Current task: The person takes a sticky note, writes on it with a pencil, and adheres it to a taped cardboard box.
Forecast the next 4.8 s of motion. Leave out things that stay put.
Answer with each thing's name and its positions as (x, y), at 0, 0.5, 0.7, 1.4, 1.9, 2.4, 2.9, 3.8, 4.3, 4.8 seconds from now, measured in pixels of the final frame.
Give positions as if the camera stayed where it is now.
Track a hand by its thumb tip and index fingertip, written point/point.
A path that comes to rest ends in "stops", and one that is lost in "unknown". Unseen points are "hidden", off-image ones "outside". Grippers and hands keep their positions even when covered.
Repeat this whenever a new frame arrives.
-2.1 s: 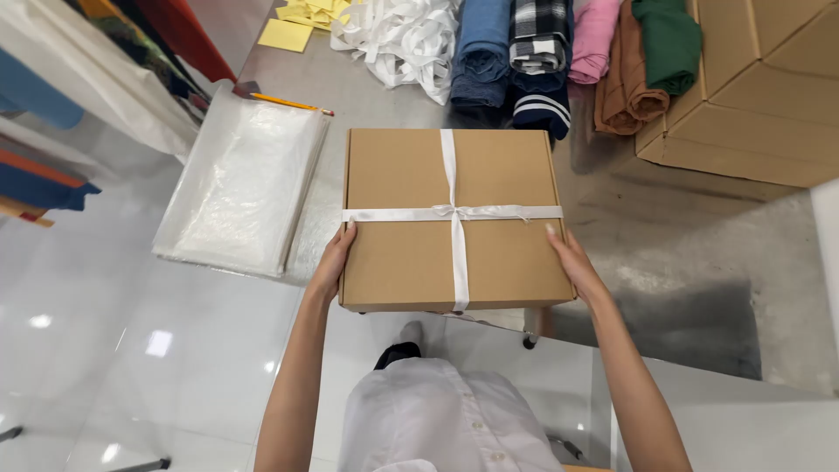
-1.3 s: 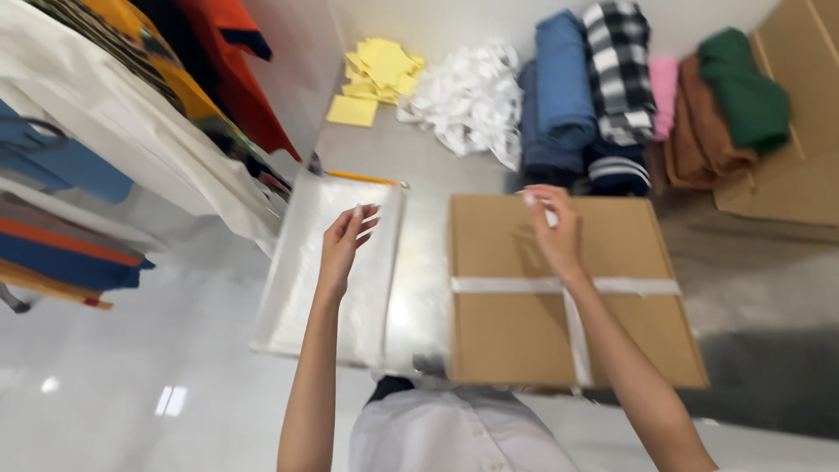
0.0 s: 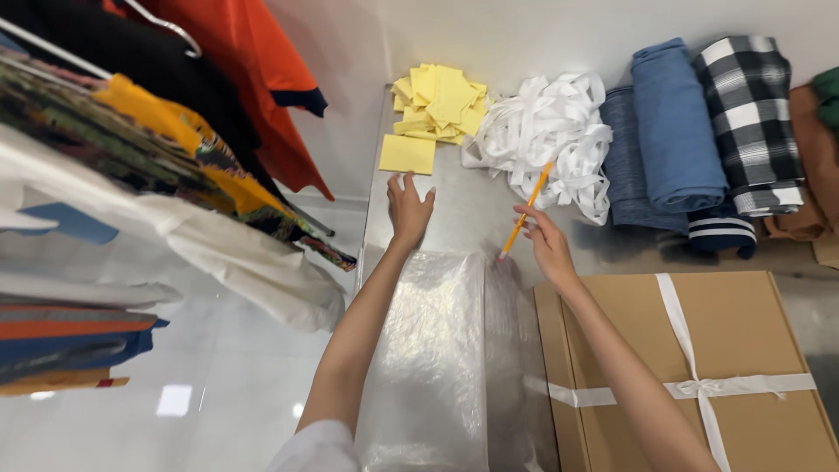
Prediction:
orange pencil with pink eraser: (526, 211) (496, 201) (495, 204) (494, 205) (515, 225) (649, 306) (801, 375) outside outside outside
yellow sticky note: hidden hidden hidden (444, 94) (479, 214) (604, 280) (693, 329) outside outside outside
left hand: (432, 192)/(412, 174) (441, 166)/(400, 142) (447, 142)/(433, 128) (453, 110)/(444, 112) (458, 234)/(460, 241) (591, 318)/(583, 286) (672, 353)/(665, 351) (831, 442)/(823, 420) outside outside
right hand: (534, 228)/(516, 209) (478, 212)/(491, 197) (479, 215)/(490, 198) (477, 214)/(488, 199) (512, 215)/(507, 214) (614, 283)/(633, 282) (772, 345)/(758, 343) outside outside (838, 403)/outside

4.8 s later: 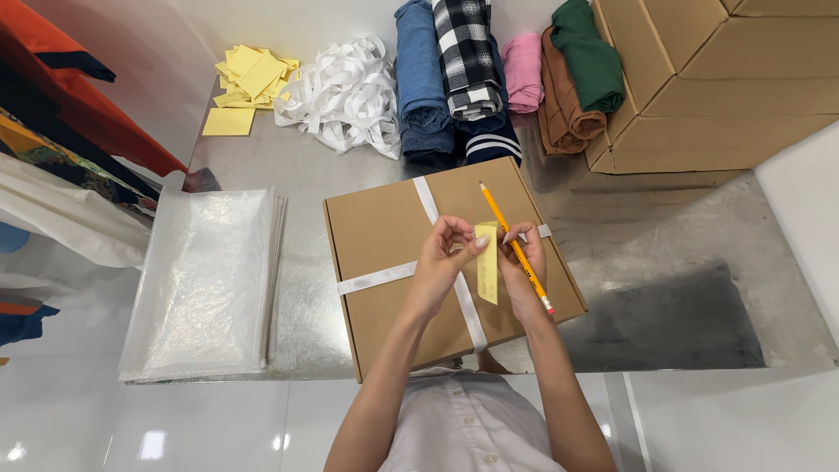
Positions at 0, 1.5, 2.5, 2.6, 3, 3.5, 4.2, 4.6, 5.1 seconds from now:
orange pencil with pink eraser: (515, 246) (536, 266) (484, 244) (466, 241) (453, 231) (391, 208) (417, 215) (428, 224) (420, 224)
yellow sticky note: (486, 262) (484, 276) (435, 270) (419, 268) (384, 248) (373, 254) (374, 250) stops
left hand: (485, 239)/(471, 230) (458, 247)/(442, 231) (413, 261)/(408, 265) (390, 257)/(388, 262) (359, 238)/(348, 252) (358, 240)/(347, 235) (359, 250)/(351, 235) (359, 252)/(351, 244) (363, 256)/(351, 241)
right hand: (489, 240)/(514, 239) (504, 254)/(530, 257) (453, 243)/(482, 233) (434, 239)/(462, 230) (438, 223)/(445, 226) (372, 196)/(366, 209) (389, 203)/(377, 216) (365, 238)/(379, 243) (365, 237)/(376, 247)

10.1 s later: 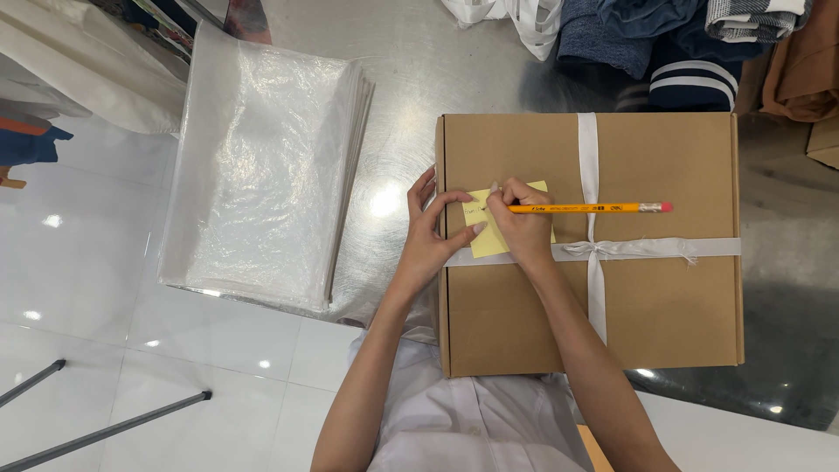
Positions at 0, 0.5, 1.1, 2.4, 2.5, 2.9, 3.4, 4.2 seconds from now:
orange pencil with pink eraser: (579, 208) (579, 209) (580, 211) (589, 207) (587, 207) (586, 210) (586, 210) (610, 203)
right hand: (496, 192)/(509, 215) (498, 193)/(511, 215) (499, 192)/(511, 216) (498, 189)/(512, 215) (496, 189)/(511, 214) (499, 188)/(511, 213) (501, 187)/(513, 213) (518, 180)/(529, 205)

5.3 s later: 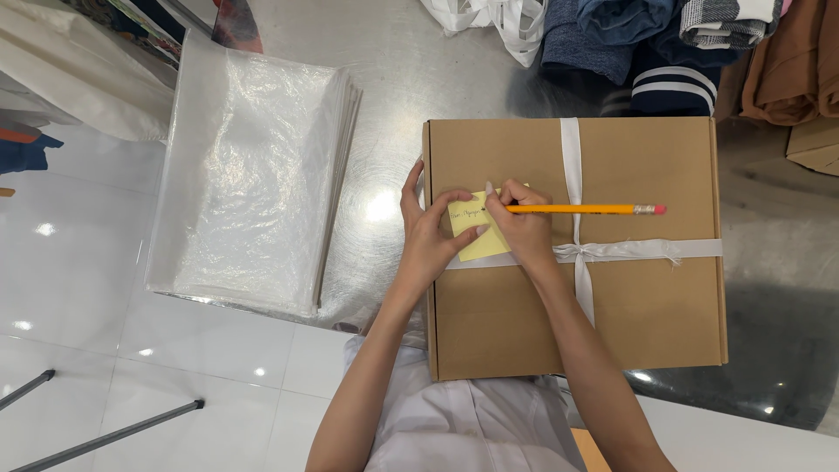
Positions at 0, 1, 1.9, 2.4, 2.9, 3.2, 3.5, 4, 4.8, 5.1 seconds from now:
orange pencil with pink eraser: (577, 208) (583, 206) (586, 207) (587, 204) (594, 207) (594, 203) (605, 200) (600, 206) (599, 209) (596, 213)
right hand: (492, 191)/(502, 214) (503, 189)/(512, 213) (505, 193)/(515, 214) (506, 194)/(517, 214) (510, 187)/(519, 211) (512, 191)/(522, 212) (518, 189)/(527, 212) stops

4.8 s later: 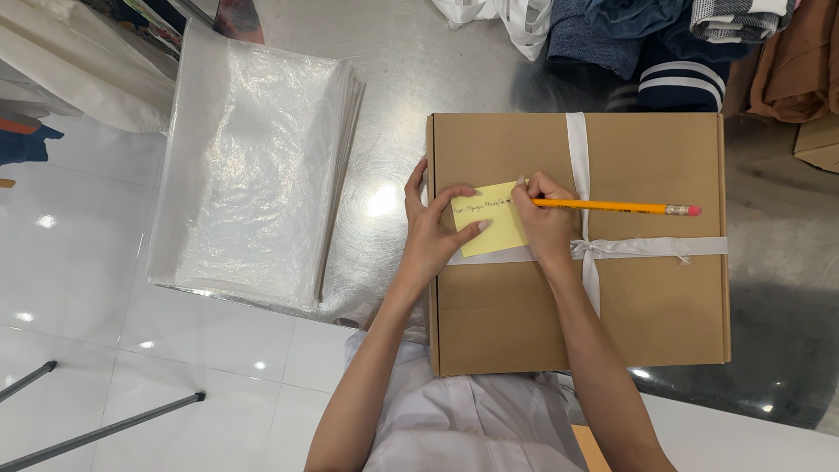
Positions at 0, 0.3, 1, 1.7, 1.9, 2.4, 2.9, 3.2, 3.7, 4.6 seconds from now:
orange pencil with pink eraser: (604, 206) (601, 210) (609, 204) (612, 209) (629, 204) (623, 203) (623, 204) (626, 207) stops
right hand: (523, 185)/(531, 208) (524, 187)/(533, 208) (528, 186)/(534, 208) (531, 187)/(537, 209) (540, 185)/(547, 205) (536, 187)/(544, 208) (536, 186)/(545, 207) (541, 185)/(548, 206) stops

